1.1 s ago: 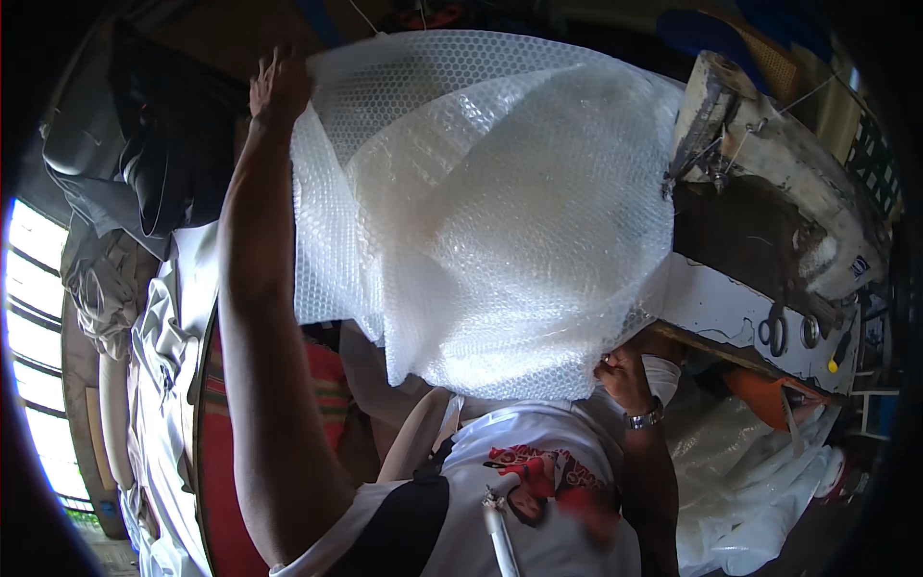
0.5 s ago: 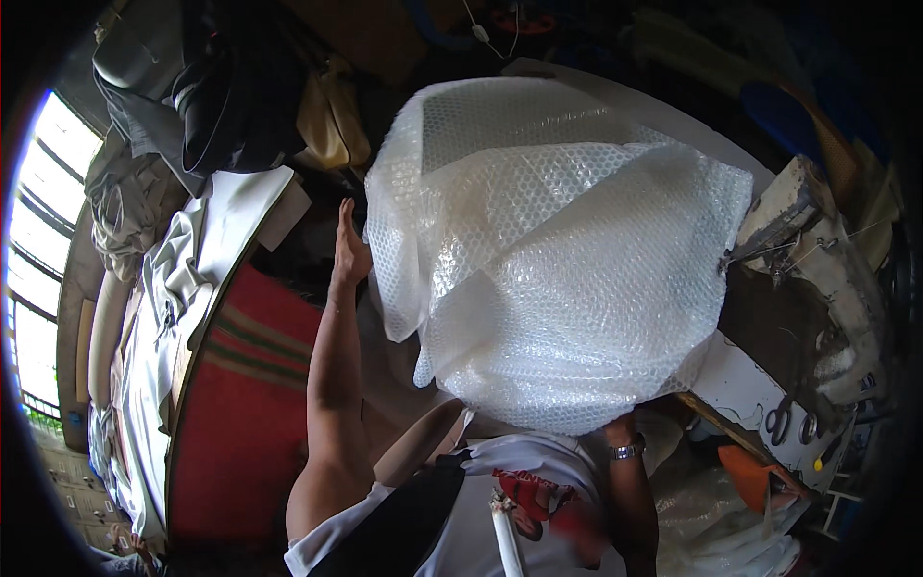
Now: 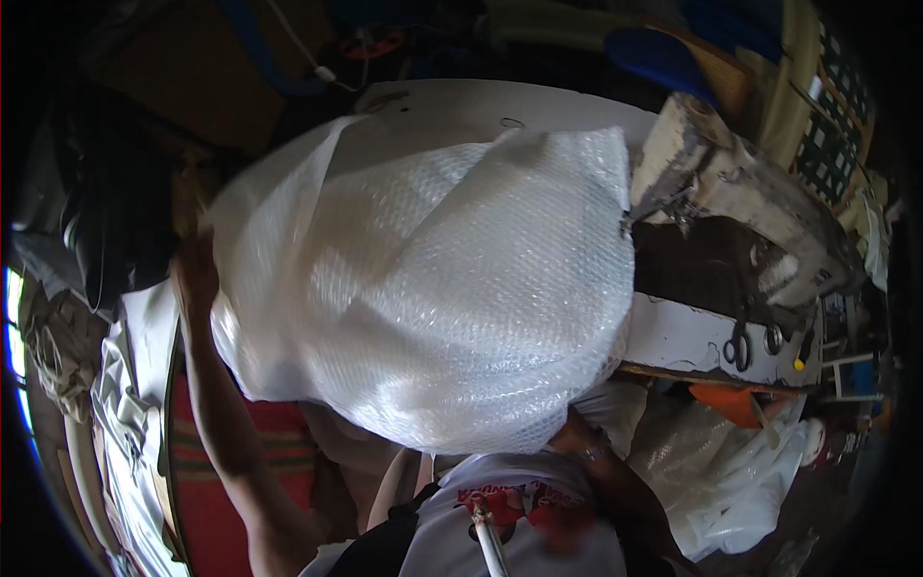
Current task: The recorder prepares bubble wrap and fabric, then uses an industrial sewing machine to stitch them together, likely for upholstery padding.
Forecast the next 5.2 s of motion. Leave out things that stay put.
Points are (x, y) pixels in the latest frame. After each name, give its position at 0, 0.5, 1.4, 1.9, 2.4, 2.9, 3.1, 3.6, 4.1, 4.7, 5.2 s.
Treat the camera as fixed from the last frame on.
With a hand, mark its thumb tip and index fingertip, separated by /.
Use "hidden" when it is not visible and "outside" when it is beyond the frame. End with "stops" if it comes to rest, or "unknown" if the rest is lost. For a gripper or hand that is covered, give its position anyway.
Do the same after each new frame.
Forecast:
clear bubble wrap sheet: (440, 281) (399, 278) (401, 287) (457, 285) (454, 335) (448, 352) (455, 355) (454, 358) (486, 333) (507, 307) (534, 265)
left hand: (208, 231)/(206, 223) (218, 149)/(221, 143) (307, 223)/(294, 177) (381, 215)/(371, 194) (487, 355)/(497, 320) (452, 507)/(478, 493) (466, 530)/(484, 528) (480, 521)/(496, 510) (536, 483)/(576, 476) (547, 456)/(554, 456) (532, 441)/(539, 443)
right hand: (531, 412)/(512, 400) (519, 445)/(524, 433) (531, 447)/(530, 439) (524, 462)/(524, 451) (510, 484)/(513, 468) (507, 485)/(499, 470) (508, 480)/(502, 466) (514, 480)/(505, 468) (510, 490)/(517, 478) (772, 380)/(779, 372) (749, 363)/(750, 352)

